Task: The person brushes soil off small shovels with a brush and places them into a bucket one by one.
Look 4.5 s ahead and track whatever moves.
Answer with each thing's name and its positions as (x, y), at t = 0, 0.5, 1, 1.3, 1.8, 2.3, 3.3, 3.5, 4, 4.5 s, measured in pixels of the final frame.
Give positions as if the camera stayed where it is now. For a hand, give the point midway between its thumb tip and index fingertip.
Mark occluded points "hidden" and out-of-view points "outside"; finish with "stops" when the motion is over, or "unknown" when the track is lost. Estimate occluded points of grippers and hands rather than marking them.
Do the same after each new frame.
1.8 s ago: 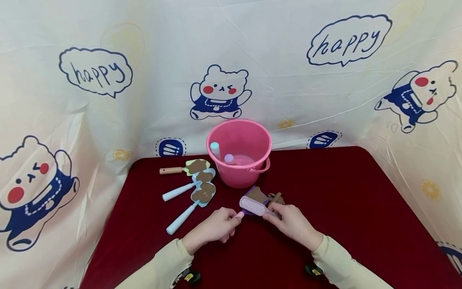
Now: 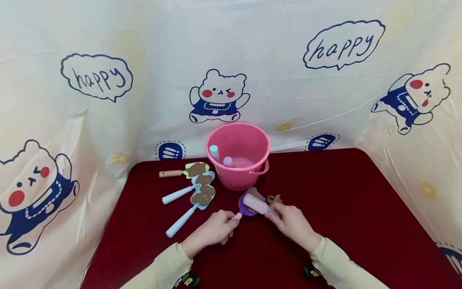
pink cleaning brush: (261, 207) (263, 206) (264, 208) (269, 203) (262, 211) (269, 205) (263, 206) (263, 209) (261, 213) (271, 204)

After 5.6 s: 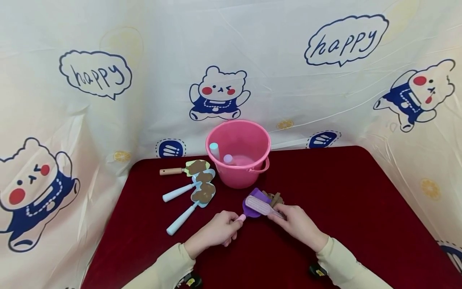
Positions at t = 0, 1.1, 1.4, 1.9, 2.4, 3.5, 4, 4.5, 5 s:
pink cleaning brush: (263, 208) (276, 205) (271, 212) (270, 212) (275, 208) (276, 209) (275, 208) (271, 214) (272, 213)

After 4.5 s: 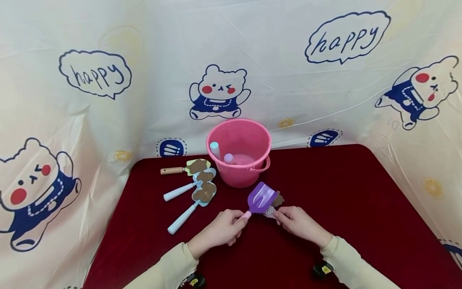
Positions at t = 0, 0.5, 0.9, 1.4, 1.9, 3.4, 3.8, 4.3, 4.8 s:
purple toy shovel with pink handle: (257, 204) (258, 204) (259, 203) (261, 204) (261, 205) (258, 203) (258, 200) (239, 158) (232, 139)
pink cleaning brush: (271, 213) (273, 212) (278, 206) (279, 206) (280, 207) (283, 199) (286, 198) (284, 196) (285, 200)
left hand: (240, 224) (239, 225) (241, 224) (243, 226) (242, 227) (239, 225) (235, 215) (214, 172) (214, 144)
right hand: (270, 219) (271, 219) (273, 213) (272, 213) (272, 213) (278, 207) (282, 207) (284, 208) (285, 211)

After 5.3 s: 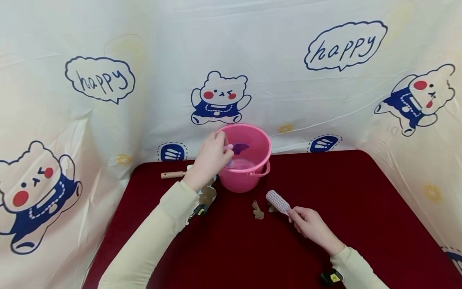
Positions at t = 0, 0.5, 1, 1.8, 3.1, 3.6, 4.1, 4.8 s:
purple toy shovel with pink handle: (237, 149) (238, 163) (236, 156) (236, 160) stops
left hand: (221, 148) (230, 150) (231, 152) (214, 160) (193, 210) (188, 213) (183, 217) (190, 219)

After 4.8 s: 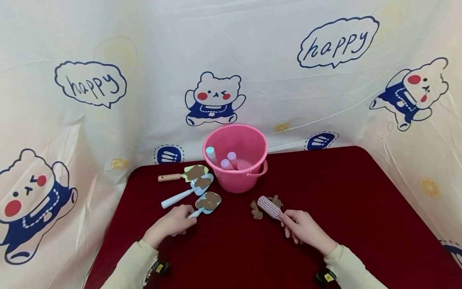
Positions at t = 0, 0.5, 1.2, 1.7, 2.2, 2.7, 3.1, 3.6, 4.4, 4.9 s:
pink cleaning brush: (274, 210) (267, 211) (255, 213) (254, 215) (258, 210) (259, 209) (253, 212) stops
light blue shovel with wide blade: (201, 210) (214, 213) (231, 215) (236, 217) stops
left hand: (189, 222) (200, 225) (218, 227) (223, 227) stops
right hand: (274, 222) (267, 221) (259, 220) (257, 223) (261, 221) (261, 219) (256, 221) stops

